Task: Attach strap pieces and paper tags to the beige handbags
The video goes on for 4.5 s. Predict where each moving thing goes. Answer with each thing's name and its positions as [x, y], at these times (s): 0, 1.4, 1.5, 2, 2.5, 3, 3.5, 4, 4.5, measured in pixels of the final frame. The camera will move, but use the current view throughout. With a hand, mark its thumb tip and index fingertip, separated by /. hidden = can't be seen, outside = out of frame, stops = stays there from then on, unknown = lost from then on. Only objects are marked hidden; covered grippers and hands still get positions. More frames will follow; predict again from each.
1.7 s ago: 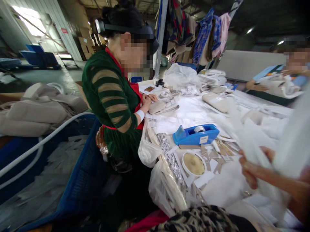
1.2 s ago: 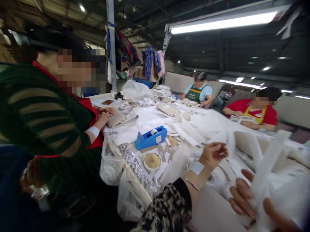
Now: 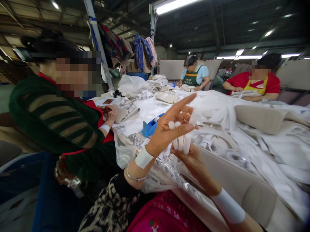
bunch of white paper sleeves: [183, 135] [141, 180] [139, 177] hidden hidden hidden hidden hidden hidden
beige handbag: [235, 186] [235, 186] [235, 186] [235, 186] [235, 186] [234, 164] [228, 164] [228, 171] [229, 172]
clear plastic bag: [157, 179] [142, 185] [140, 183] [143, 176] hidden hidden hidden hidden hidden
left hand: [194, 128]/[192, 103] [130, 199]/[130, 203] [129, 200]/[129, 204] [137, 179]/[143, 181] [201, 148]/[200, 136] [202, 149]/[196, 138] [202, 149]/[195, 141] [201, 150]/[196, 141] [202, 148]/[208, 142]
right hand: [172, 151]/[175, 146] [146, 182]/[145, 178] [144, 184]/[143, 178] [155, 178]/[149, 177] [270, 189]/[280, 178] [255, 179]/[266, 171] [250, 173]/[262, 169] [245, 171]/[254, 166] [245, 171]/[251, 163]

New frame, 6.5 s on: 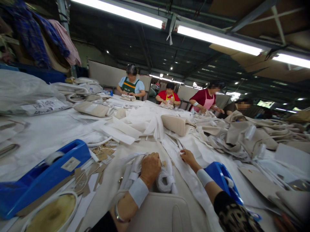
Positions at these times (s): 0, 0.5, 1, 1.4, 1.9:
beige handbag: [155, 213] [156, 210] [153, 219] stops
long translucent wrapping strip: [186, 171] [183, 166] [178, 167] [176, 184] [186, 213]
left hand: [158, 159]/[159, 161] [158, 159]/[159, 161] [164, 160]/[164, 143] [161, 163]/[166, 160] [168, 168]/[173, 170]
right hand: [179, 154]/[181, 153] [178, 151]/[180, 152] [174, 151]/[176, 151] [188, 194]/[175, 179] [201, 220]/[195, 187]

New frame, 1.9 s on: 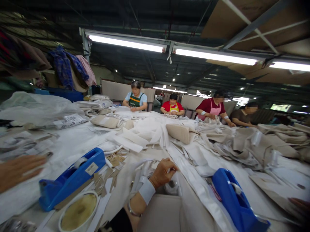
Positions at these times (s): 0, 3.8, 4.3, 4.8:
long translucent wrapping strip: [188, 200] hidden outside [157, 211]
left hand: [174, 171]/[178, 172] [154, 161]/[153, 161] [158, 161]/[157, 159] [161, 165]/[157, 166]

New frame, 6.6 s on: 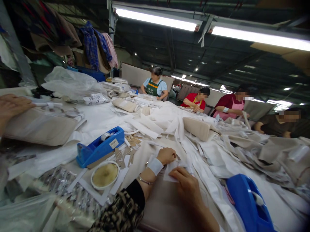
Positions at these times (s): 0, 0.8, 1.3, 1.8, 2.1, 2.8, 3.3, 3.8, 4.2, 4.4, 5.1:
long translucent wrapping strip: [173, 170] [169, 198] [172, 198] [170, 223] outside outside outside [171, 196] [172, 200] [174, 203] [171, 204]
left hand: [176, 157]/[175, 158] [177, 159]/[176, 161] [173, 170]/[178, 175] [170, 199]/[180, 191] [172, 210]/[181, 194] [171, 217]/[181, 199] [171, 220]/[180, 200] [162, 197]/[170, 186] [171, 214]/[177, 188] [172, 213]/[177, 192] [169, 202]/[178, 187]
right hand: [178, 178]/[169, 179] [176, 217]/[167, 208] outside/[167, 218] outside/[166, 218] outside outside outside [176, 172]/[175, 178] [177, 172]/[174, 176] [175, 169]/[174, 171] [293, 215]/[289, 215]

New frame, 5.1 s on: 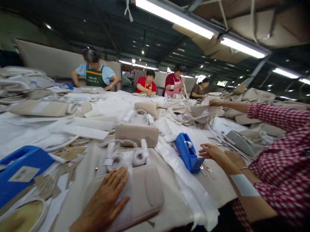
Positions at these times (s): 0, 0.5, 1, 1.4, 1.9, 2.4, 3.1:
long translucent wrapping strip: [125, 197] [126, 190] [126, 191] [125, 200] [123, 204] [122, 203] [122, 199]
piece of clear tape: hidden hidden [203, 166] [169, 165] [121, 165] [124, 164] hidden
left hand: [124, 195]/[130, 176] [125, 195]/[131, 177] [125, 196]/[131, 176] [125, 201]/[130, 179] stops
right hand: [202, 146]/[201, 147] [198, 148]/[199, 144] [202, 170]/[203, 172] [195, 177]/[195, 184] [125, 162]/[125, 168] [126, 162]/[126, 163] [127, 151]/[127, 148]

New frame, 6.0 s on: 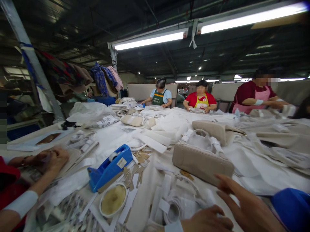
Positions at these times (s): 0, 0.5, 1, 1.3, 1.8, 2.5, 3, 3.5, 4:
beige handbag: hidden hidden [183, 212] outside outside outside outside outside outside
white foam sheet: [153, 143] [143, 139] [172, 149] [253, 189] outside outside outside outside outside
right hand: [215, 191]/[210, 176] [152, 148]/[145, 141] [180, 143]/[172, 135] [246, 180]/[250, 185] outside/[278, 228] outside/[222, 220] outside outside outside

